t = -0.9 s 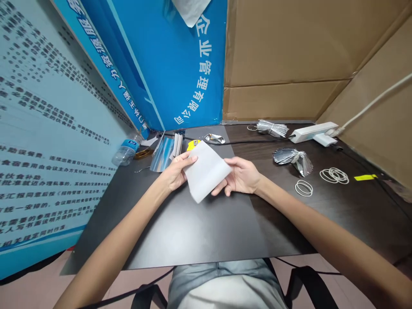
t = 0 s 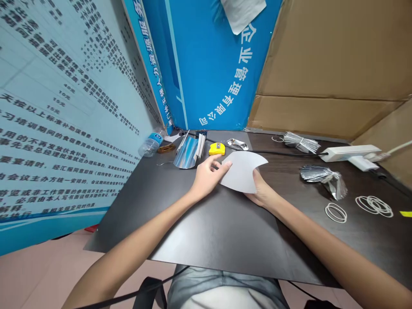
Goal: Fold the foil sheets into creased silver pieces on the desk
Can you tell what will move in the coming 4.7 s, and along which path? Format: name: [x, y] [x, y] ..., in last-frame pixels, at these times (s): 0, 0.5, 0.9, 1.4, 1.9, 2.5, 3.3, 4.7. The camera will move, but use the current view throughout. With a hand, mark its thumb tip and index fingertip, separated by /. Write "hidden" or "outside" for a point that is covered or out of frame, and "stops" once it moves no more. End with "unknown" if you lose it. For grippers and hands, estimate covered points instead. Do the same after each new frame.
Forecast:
silver foil sheet with white backing: [243, 171] [243, 173] [246, 174] [249, 181] [244, 172] [241, 176] [238, 194] [246, 187]
left hand: [230, 162]/[223, 156] [232, 174]/[236, 157] [247, 199]/[243, 160] [249, 198]/[247, 170] [245, 181]/[239, 171] [238, 176]/[234, 176] [234, 177]/[231, 175] [241, 171]/[238, 172]
right hand: [238, 169]/[227, 161] [252, 159]/[235, 160] [260, 155]/[237, 159] [260, 155]/[234, 162] [265, 152]/[247, 166] unknown

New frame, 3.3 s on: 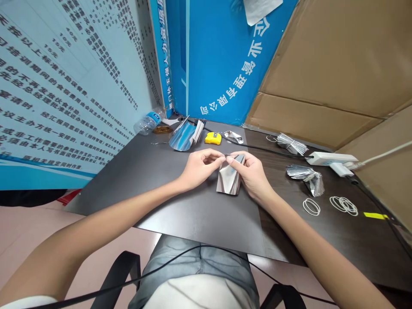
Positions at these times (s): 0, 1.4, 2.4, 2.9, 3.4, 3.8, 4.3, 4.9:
silver foil sheet with white backing: [229, 177] [237, 173] [238, 174] [236, 171] [236, 172] [235, 170] [234, 169] [236, 162]
left hand: [227, 160]/[225, 160] [235, 157]/[232, 159] [235, 158]/[231, 156] [233, 157]/[229, 153] [234, 156]/[229, 153] [232, 155]/[228, 153] [231, 155]/[226, 152] [230, 148]/[229, 146]
right hand: [228, 158]/[230, 157] [235, 157]/[236, 157] [234, 158]/[236, 158] [241, 154]/[237, 156] [238, 156]/[237, 158] [240, 157]/[237, 154] [245, 153]/[245, 156] [254, 149]/[251, 147]

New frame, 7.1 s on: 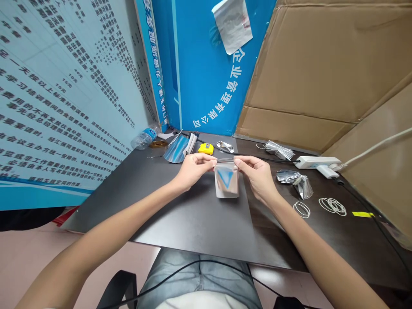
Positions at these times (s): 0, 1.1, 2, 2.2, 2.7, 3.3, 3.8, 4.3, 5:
silver foil sheet with white backing: [226, 179] [233, 164] [232, 169] [233, 172] [236, 174] [236, 173] [236, 174] [237, 174] [230, 178]
left hand: [221, 163]/[217, 161] [211, 169]/[219, 151] [225, 176]/[220, 180] [227, 179]/[220, 184] [227, 181]/[224, 185] [228, 181]/[224, 186] [228, 182]/[223, 187] [228, 179]/[225, 181] [226, 170]/[223, 173]

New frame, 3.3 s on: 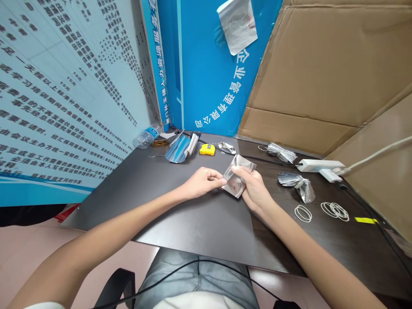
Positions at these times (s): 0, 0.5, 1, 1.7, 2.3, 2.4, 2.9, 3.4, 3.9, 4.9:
silver foil sheet with white backing: [238, 175] [238, 176] [238, 176] [231, 180] [234, 187] [234, 187] [233, 188] [233, 188] [233, 188] [229, 187]
left hand: [229, 183]/[225, 188] [229, 183]/[224, 188] [230, 181]/[226, 182] [228, 172]/[224, 174] [232, 178]/[224, 180] [232, 178]/[225, 180] [230, 177]/[224, 180] [229, 176]/[224, 181] [230, 178]/[224, 180] [226, 171]/[224, 171]
right hand: [232, 167]/[233, 172] [231, 168]/[233, 172] [230, 169]/[230, 171] [223, 174]/[225, 169] [228, 170]/[230, 170] [228, 170]/[230, 170] [228, 170]/[228, 170] [227, 170]/[227, 171] [227, 171]/[228, 172] [224, 173]/[226, 174]

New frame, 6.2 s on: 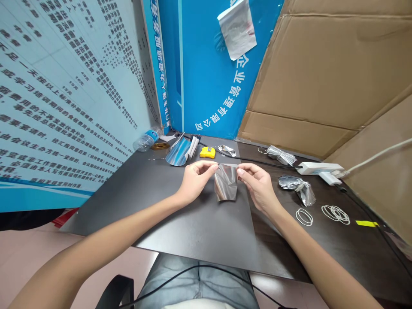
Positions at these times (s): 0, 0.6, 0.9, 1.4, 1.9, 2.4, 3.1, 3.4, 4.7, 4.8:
silver foil sheet with white backing: [226, 182] [227, 184] [233, 187] [231, 187] [226, 202] [225, 201] [221, 197] [224, 195] [230, 204] [229, 205]
left hand: [220, 165]/[218, 167] [220, 166]/[219, 167] [224, 169]/[220, 170] [219, 171]/[217, 171] [216, 189]/[222, 185] [212, 189]/[216, 193] [215, 183]/[227, 181] [220, 187]/[224, 188] [227, 201]/[225, 189] [226, 201]/[226, 188]
right hand: [238, 170]/[238, 168] [238, 168]/[238, 169] [240, 168]/[244, 172] [234, 170]/[236, 171] [224, 186]/[222, 180] [224, 187]/[226, 184] [218, 208]/[213, 203] [221, 209]/[212, 203] [232, 197]/[225, 191] [232, 196]/[225, 191]

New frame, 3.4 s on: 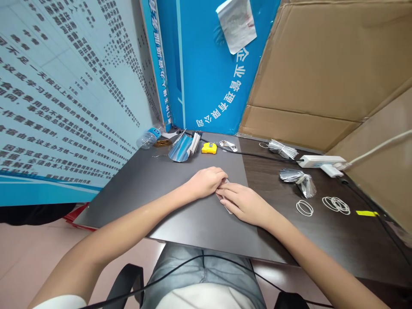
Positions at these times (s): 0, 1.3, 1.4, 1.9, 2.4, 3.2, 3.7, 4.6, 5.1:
silver foil sheet with white backing: [225, 189] [231, 197] stops
left hand: [222, 181]/[225, 182] [228, 194]/[227, 183] [228, 194]/[227, 182] [228, 193]/[227, 177] [228, 195]/[227, 178] [228, 196]/[227, 179] [227, 196]/[227, 179] [233, 208]/[229, 179] [232, 208]/[228, 179]
right hand: [223, 202]/[214, 197] [234, 190]/[227, 185] [234, 190]/[227, 185] [237, 185]/[226, 183] [245, 186]/[229, 185] [253, 194]/[234, 192] [265, 202]/[242, 202] [261, 211]/[240, 206] [248, 227]/[231, 221]

